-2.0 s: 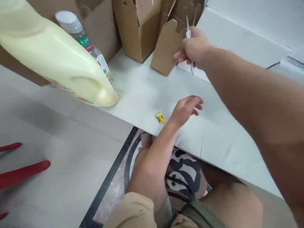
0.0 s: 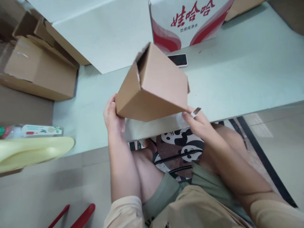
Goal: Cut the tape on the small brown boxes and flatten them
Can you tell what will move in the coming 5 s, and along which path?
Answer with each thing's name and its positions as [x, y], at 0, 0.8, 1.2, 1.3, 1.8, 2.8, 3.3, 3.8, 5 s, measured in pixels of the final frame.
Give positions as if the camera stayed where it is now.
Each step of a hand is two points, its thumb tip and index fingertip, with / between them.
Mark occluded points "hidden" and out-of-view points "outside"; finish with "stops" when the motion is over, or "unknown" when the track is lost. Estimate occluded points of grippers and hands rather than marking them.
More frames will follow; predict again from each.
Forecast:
white utility knife: [194, 114] [191, 122] [217, 108] [212, 110] [221, 134] [198, 131] [203, 131] [227, 125] [213, 109]
small brown cardboard box: [152, 85] [153, 98] [159, 94] [160, 91] [163, 88] [157, 92] [158, 93] [158, 93] [167, 86]
left hand: [115, 100]/[118, 95] [140, 113]/[139, 95] [159, 114]/[163, 101] [163, 113]/[167, 100] [167, 111]/[169, 100] [160, 113]/[165, 105] [160, 113]/[165, 105] [150, 115]/[156, 106] [145, 105]/[142, 102]
right hand: [179, 116]/[171, 103] [181, 123]/[170, 111] [210, 107]/[205, 106] [211, 110]/[213, 108] [205, 116]/[200, 115] [175, 119]/[171, 117] [180, 117]/[176, 115] [220, 117]/[208, 107] [201, 100]/[204, 99]

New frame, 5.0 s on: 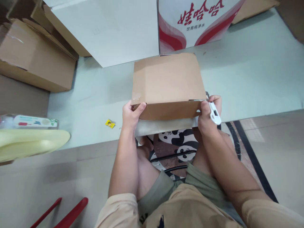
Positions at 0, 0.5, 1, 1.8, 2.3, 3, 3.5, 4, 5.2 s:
white utility knife: [214, 111] [221, 110] [229, 108] [231, 122] outside [291, 57] [146, 75] [60, 48] [217, 151]
small brown cardboard box: [169, 85] [160, 97] [151, 109] [164, 90] [230, 81] [251, 11] stops
small brown cardboard box: [67, 35] [67, 35] [67, 35] [67, 35] [67, 35] [67, 35] [67, 35] [72, 57] [178, 105]

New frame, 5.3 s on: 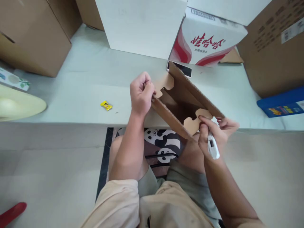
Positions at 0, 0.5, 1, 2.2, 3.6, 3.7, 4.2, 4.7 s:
white utility knife: [213, 144] [221, 144] [218, 130] [228, 139] [228, 129] [226, 129] [252, 137] [232, 142]
small brown cardboard box: [185, 104] [221, 128] [221, 129] [231, 130] [228, 109] [233, 110] [239, 110] [234, 106]
left hand: [156, 80]/[150, 91] [167, 97]/[158, 111] [153, 95]/[154, 110] [161, 100]/[154, 93] [175, 119]/[168, 118] [185, 123]/[179, 112] [205, 126]/[201, 112] [213, 124]/[204, 111]
right hand: [202, 123]/[199, 117] [211, 129]/[201, 124] [211, 121]/[201, 119] [215, 126]/[223, 123] [217, 122]/[220, 111] [215, 122]/[218, 111] [255, 130]/[243, 122] [223, 129]/[216, 123]

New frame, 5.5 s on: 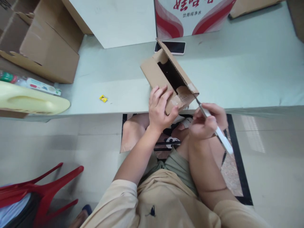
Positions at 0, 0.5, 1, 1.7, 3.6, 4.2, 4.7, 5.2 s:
white utility knife: [215, 127] [192, 108] [192, 104] [182, 108] [186, 118] [190, 111] [200, 112] [209, 110]
small brown cardboard box: [170, 77] [153, 82] [147, 85] [145, 89] [153, 139] [132, 110] [135, 108] [169, 68]
left hand: [177, 108]/[171, 92] [152, 123]/[134, 101] [144, 113]/[137, 109] [138, 114]/[133, 107] unknown
right hand: [210, 116]/[198, 103] [185, 97]/[187, 94] [182, 98]/[183, 98] [163, 109]/[178, 99] [167, 115]/[174, 108] [173, 103]/[172, 105] [182, 100]/[178, 106] [193, 95]/[191, 96]

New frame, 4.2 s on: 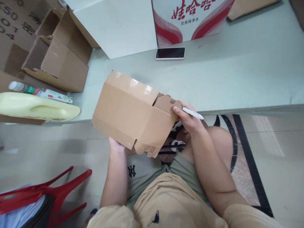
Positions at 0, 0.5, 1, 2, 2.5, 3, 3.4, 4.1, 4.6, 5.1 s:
white utility knife: [191, 113] [202, 114] [211, 112] outside [190, 60] [60, 57] [38, 83] [90, 87] [150, 91] [158, 94]
small brown cardboard box: [135, 114] [137, 111] [174, 78] outside [236, 5] stops
brown cardboard box with shiny tape: [57, 65] [57, 65] [57, 65] [57, 65] [57, 65] [57, 65] [15, 89] [83, 88] [127, 87] [124, 85]
left hand: [111, 121]/[119, 119] [107, 120]/[110, 116] [139, 80]/[142, 80] [147, 83]/[157, 90] [134, 80]/[143, 86] [111, 82]/[113, 85] [112, 84]/[112, 87] [108, 83]/[107, 88] [89, 74]/[100, 72] [94, 72]/[109, 80]
right hand: [174, 106]/[175, 107] [183, 103]/[180, 109] [194, 97]/[193, 98] [303, 24]/[293, 44] [175, 62]/[177, 67] [74, 74]/[64, 68] [57, 86]/[47, 83] unknown

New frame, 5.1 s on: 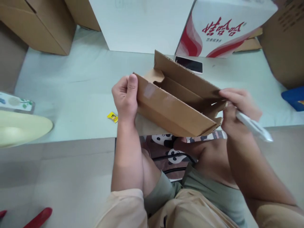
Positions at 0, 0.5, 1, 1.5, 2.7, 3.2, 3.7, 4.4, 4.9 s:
white utility knife: [251, 125] [242, 136] [250, 131] [227, 136] [243, 135] [227, 141] [287, 145] [269, 155] [255, 151]
brown cardboard box with shiny tape: [178, 101] [163, 115] [168, 114] [172, 110] [193, 97] [169, 119] [174, 109] [174, 104] [174, 105]
left hand: [132, 74]/[142, 87] [132, 73]/[141, 100] [171, 83]/[167, 71] [164, 85]/[173, 82] [175, 99]/[175, 112] [189, 91]/[187, 85] [176, 84]/[176, 80] [174, 85]/[175, 78] [177, 85]/[177, 79]
right hand: [226, 101]/[214, 95] [222, 115]/[223, 107] [226, 114]/[216, 108] [215, 127]/[208, 113] [215, 131]/[232, 117] [205, 143]/[207, 135] [271, 139]/[239, 123] [233, 135]/[231, 129] [226, 131]/[221, 126]

